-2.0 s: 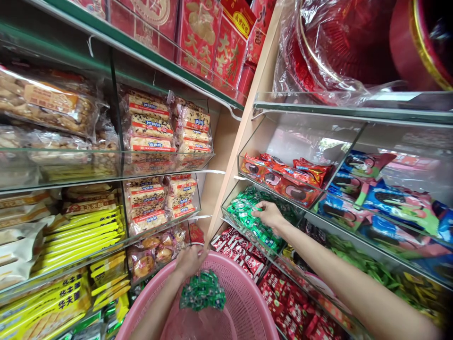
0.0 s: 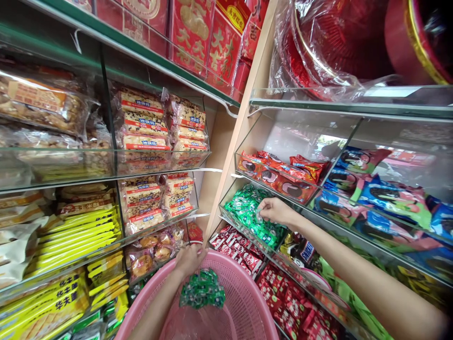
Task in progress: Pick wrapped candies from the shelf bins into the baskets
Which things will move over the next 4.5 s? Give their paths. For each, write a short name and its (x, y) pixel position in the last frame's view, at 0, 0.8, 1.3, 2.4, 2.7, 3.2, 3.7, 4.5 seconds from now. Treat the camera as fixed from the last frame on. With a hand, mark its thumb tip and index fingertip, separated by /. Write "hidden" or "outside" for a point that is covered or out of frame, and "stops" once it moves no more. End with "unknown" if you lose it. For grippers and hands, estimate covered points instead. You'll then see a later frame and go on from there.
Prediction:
pink plastic basket: (199, 310) (197, 310) (197, 309) (197, 313) (197, 314) (197, 315) (197, 317) (199, 334)
handful of green wrapped candies: (260, 214) (257, 220) (256, 220) (261, 214) (263, 206) (264, 210) (255, 215) (234, 227)
right hand: (261, 213)/(259, 213) (257, 226)/(257, 219) (256, 227)/(256, 218) (258, 219)/(257, 213) (258, 210)/(258, 203) (260, 216)/(259, 208) (263, 222)/(257, 207) (241, 235)/(233, 228)

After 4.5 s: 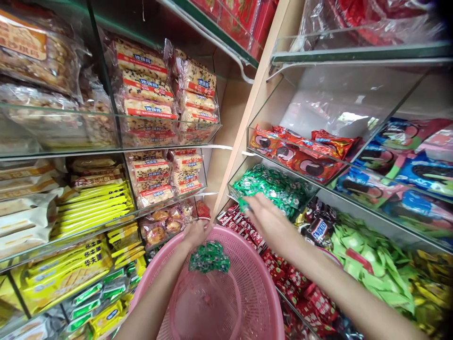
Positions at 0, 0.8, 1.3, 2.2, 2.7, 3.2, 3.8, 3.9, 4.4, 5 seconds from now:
pink plastic basket: (207, 293) (206, 302) (210, 305) (212, 303) (212, 302) (211, 303) (210, 305) stops
left hand: (213, 224)/(208, 231) (210, 229)/(208, 238) (216, 231)/(213, 238) (217, 231)/(214, 238) (218, 230)/(214, 237) (217, 231)/(214, 237) stops
right hand: (250, 211)/(242, 205) (186, 281)/(179, 276) unknown

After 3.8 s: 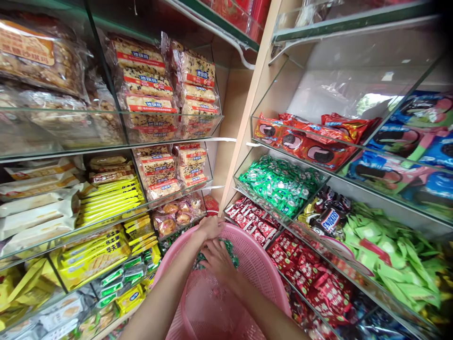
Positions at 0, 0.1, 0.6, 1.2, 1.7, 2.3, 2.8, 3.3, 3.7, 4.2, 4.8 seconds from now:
pink plastic basket: (219, 290) (220, 291) (220, 292) (221, 292) (220, 291) (220, 290) (214, 284) (214, 280) (212, 278) (212, 275) (213, 272)
handful of green wrapped candies: hidden hidden hidden hidden hidden hidden hidden hidden (272, 194) (279, 199) (281, 203)
left hand: (224, 224)/(222, 230) (224, 225)/(222, 230) (225, 226)/(223, 231) (225, 225)/(222, 230) (223, 225)/(222, 228) (224, 225)/(223, 227) (222, 223)/(219, 227) (220, 221)/(217, 227) (218, 220)/(216, 224) stops
right hand: (201, 263)/(201, 252) (202, 261)/(201, 251) (206, 256)/(207, 254) (196, 275)/(197, 250) (199, 264)/(199, 247) (201, 264)/(201, 245) (204, 284)/(204, 264) (280, 199)/(268, 194) (273, 196)/(268, 199) (288, 201)/(280, 205) (289, 211)/(279, 205)

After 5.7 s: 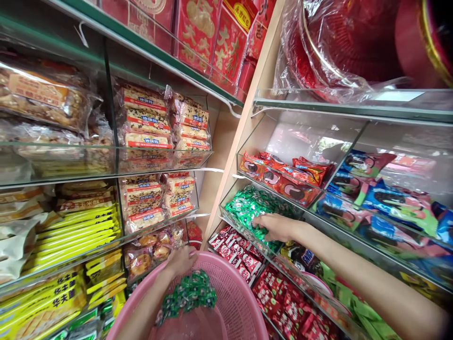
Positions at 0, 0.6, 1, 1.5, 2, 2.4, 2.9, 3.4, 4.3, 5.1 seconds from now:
handful of green wrapped candies: (261, 231) (261, 230) (265, 224) (265, 232) (263, 235) (262, 220) hidden hidden hidden hidden
right hand: (268, 241)/(255, 231) (264, 238)/(258, 230) (268, 232)/(265, 226) (270, 249)/(260, 231) (272, 248)/(262, 236) (262, 229)/(257, 220) (259, 228)/(254, 213) (260, 233)/(259, 226) (257, 233)/(253, 222) (259, 234)/(250, 220)

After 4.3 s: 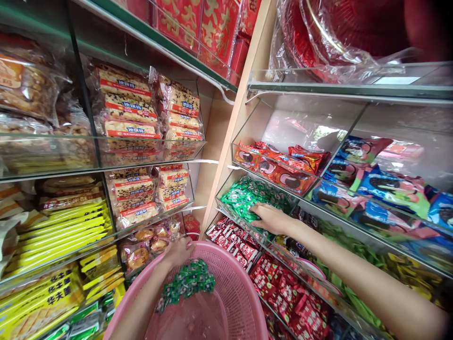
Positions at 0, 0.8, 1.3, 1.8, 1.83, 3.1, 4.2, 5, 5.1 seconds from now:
right hand: (253, 223)/(249, 213) (254, 224)/(245, 211) (256, 223)/(251, 206) (252, 219)/(246, 216) (252, 218)/(246, 217) (249, 212)/(251, 215) (255, 214)/(257, 216) (257, 221)/(250, 217) (256, 222)/(250, 217)

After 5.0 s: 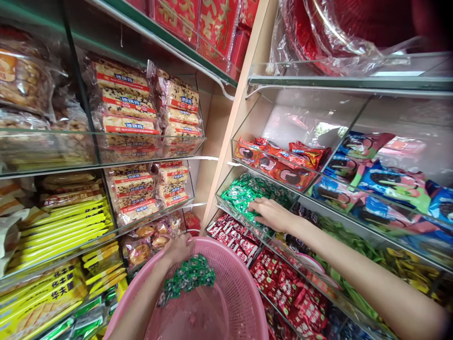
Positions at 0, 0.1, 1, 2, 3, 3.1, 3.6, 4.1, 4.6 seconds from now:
pink plastic basket: (190, 305) (191, 305) (190, 304) (195, 322) (195, 324) (195, 324) (196, 328) (194, 326) (195, 322)
handful of green wrapped candies: hidden hidden (253, 208) (207, 261) hidden hidden hidden hidden hidden
right hand: (257, 218)/(251, 213) (256, 218)/(250, 214) (251, 214)/(250, 210) (209, 264)/(207, 262) unknown

